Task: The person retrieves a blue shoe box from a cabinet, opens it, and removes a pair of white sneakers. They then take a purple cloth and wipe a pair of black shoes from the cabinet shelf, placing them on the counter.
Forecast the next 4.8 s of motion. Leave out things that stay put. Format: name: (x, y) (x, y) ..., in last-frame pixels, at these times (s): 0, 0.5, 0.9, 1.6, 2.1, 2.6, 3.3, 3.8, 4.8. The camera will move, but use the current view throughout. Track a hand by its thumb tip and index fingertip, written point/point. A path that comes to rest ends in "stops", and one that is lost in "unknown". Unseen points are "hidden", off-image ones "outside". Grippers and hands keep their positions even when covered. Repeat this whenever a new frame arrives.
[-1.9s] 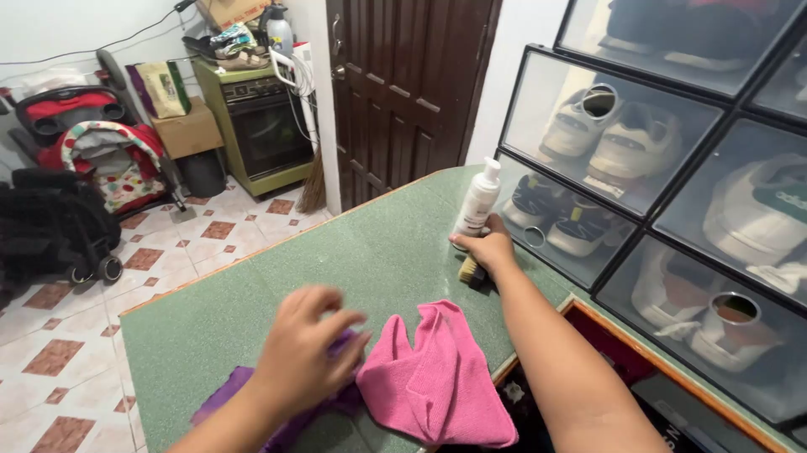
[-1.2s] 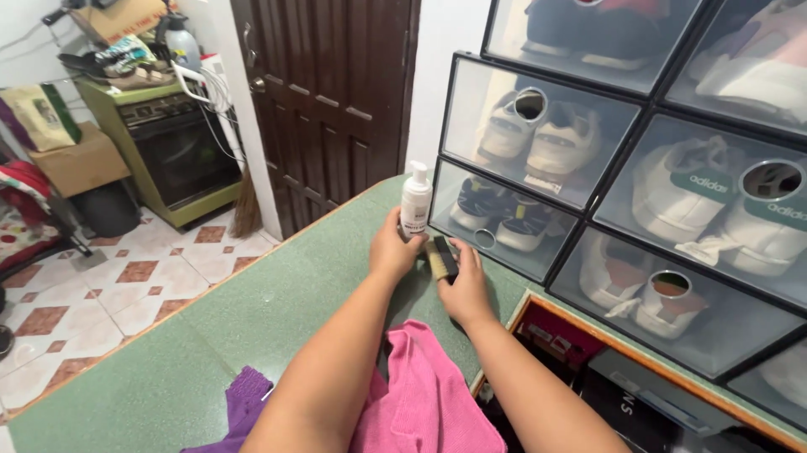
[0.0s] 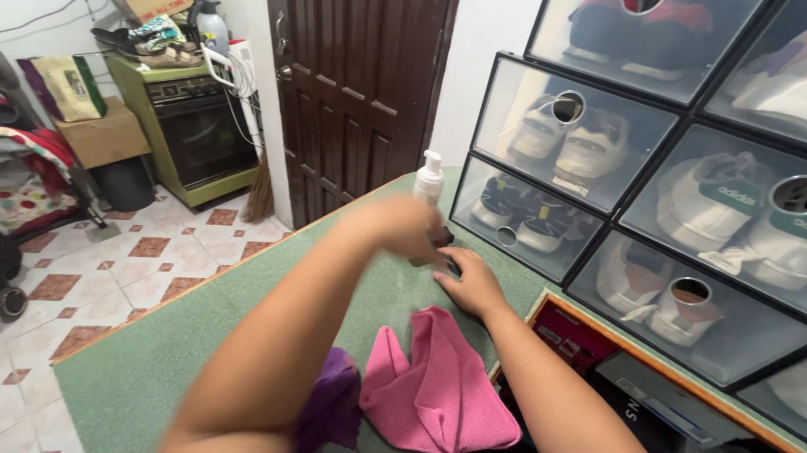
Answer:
pink cloth: (435, 384) (354, 278) (343, 279) stops
left hand: (436, 269)/(437, 244) (380, 315)/(375, 281) (303, 418)/(273, 349) outside outside outside outside outside outside
right hand: (437, 276)/(442, 250) (432, 266)/(437, 255) (434, 324)/(434, 301) outside outside outside outside outside outside

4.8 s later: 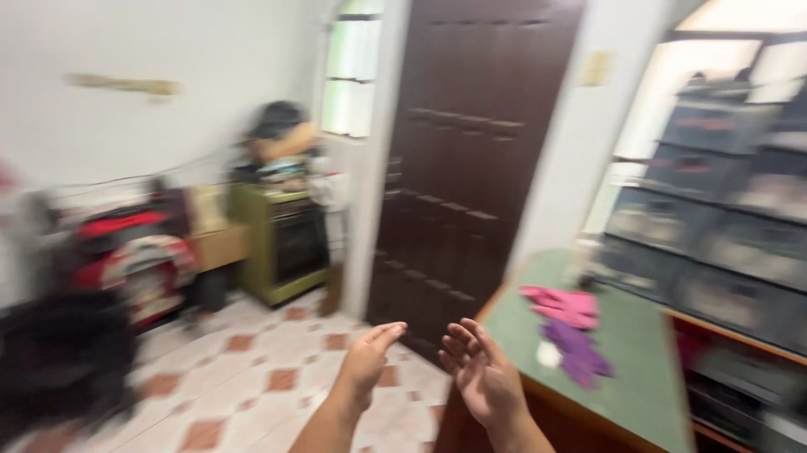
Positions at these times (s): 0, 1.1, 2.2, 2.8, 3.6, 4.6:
left hand: (396, 330)/(406, 326) (539, 419)/(565, 363) (545, 364)/(576, 373) (569, 386)/(541, 344) (536, 442)/(544, 384) (530, 448)/(543, 390)
right hand: (484, 331)/(466, 323) (606, 391)/(520, 339) (593, 433)/(629, 411) (554, 413)/(595, 375) outside/(599, 408) outside/(598, 415)

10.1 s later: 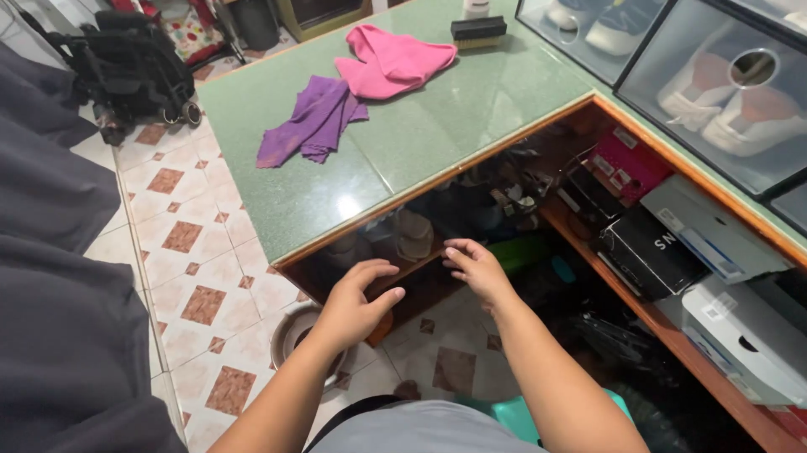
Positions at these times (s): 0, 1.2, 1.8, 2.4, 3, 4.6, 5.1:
teal plastic chair: (536, 422) (536, 422) (536, 422) (536, 422) (536, 422) outside outside
left hand: (400, 292)/(394, 270) (499, 299)/(502, 302) (482, 347)/(485, 349) (472, 348)/(473, 350) (518, 364)/(519, 370) (530, 366)/(532, 380) (524, 345)/(527, 359)
right hand: (450, 249)/(444, 243) (523, 323)/(518, 319) (499, 338)/(494, 333) (498, 334)/(490, 327) (548, 359)/(540, 352) outside unknown

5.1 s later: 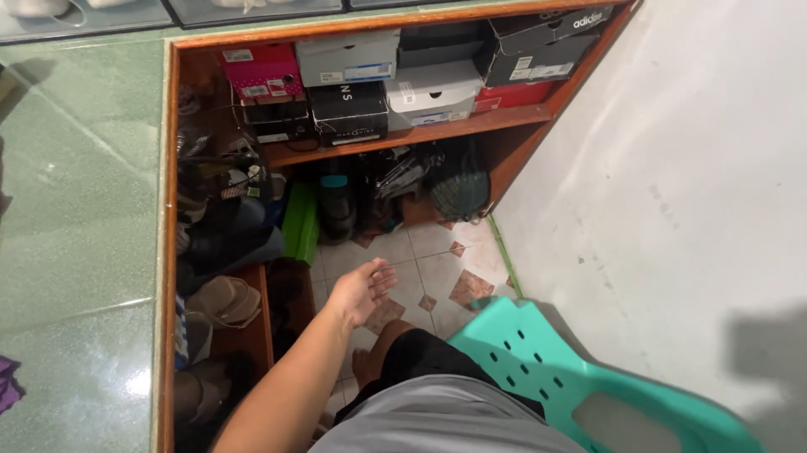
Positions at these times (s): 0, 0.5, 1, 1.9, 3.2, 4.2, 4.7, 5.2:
teal plastic chair: (549, 325) (531, 332) (515, 337) outside hidden hidden hidden hidden
left hand: (376, 259)/(388, 262) (369, 258)/(382, 262) (375, 234)/(388, 238) (537, 215)/(531, 233) (389, 131)/(400, 139) (372, 225)/(373, 218) unknown

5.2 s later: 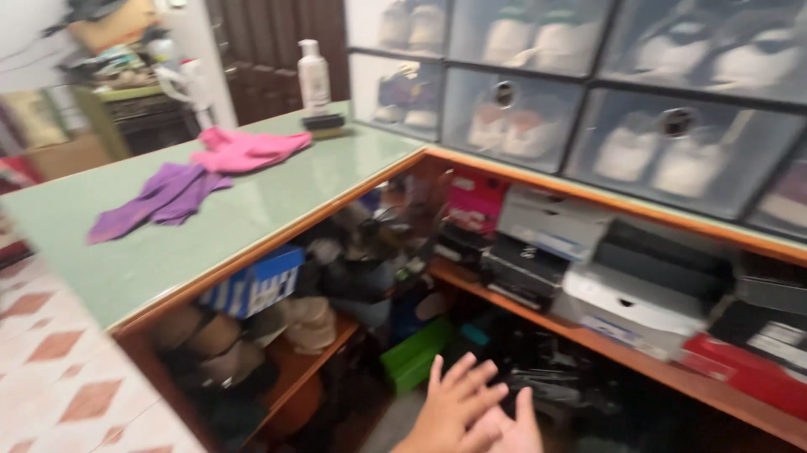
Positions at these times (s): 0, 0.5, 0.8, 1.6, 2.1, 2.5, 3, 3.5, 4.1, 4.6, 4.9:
blue striped shoe box: (256, 283) (256, 283) (256, 283) (251, 290) (266, 278) (321, 300) (478, 365) (455, 388) (468, 382) stops
left hand: (496, 431)/(500, 387) (448, 412)/(447, 370) (381, 359)/(369, 333) (255, 274)/(247, 294) (231, 270)/(217, 288) (308, 345)/(313, 333) (425, 412)/(424, 375) (433, 408)/(425, 386) (417, 404)/(410, 380) (406, 402)/(408, 383) (387, 398)/(406, 384)
right hand: (528, 385)/(461, 374) (483, 385)/(429, 374) (450, 379)/(416, 374) (411, 392)/(393, 390) (434, 405)/(417, 402) (453, 398)/(434, 393) (518, 399)/(513, 378) (467, 433)/(504, 386) (561, 428)/(530, 412) (584, 432)/(548, 405) (612, 431)/(570, 398)

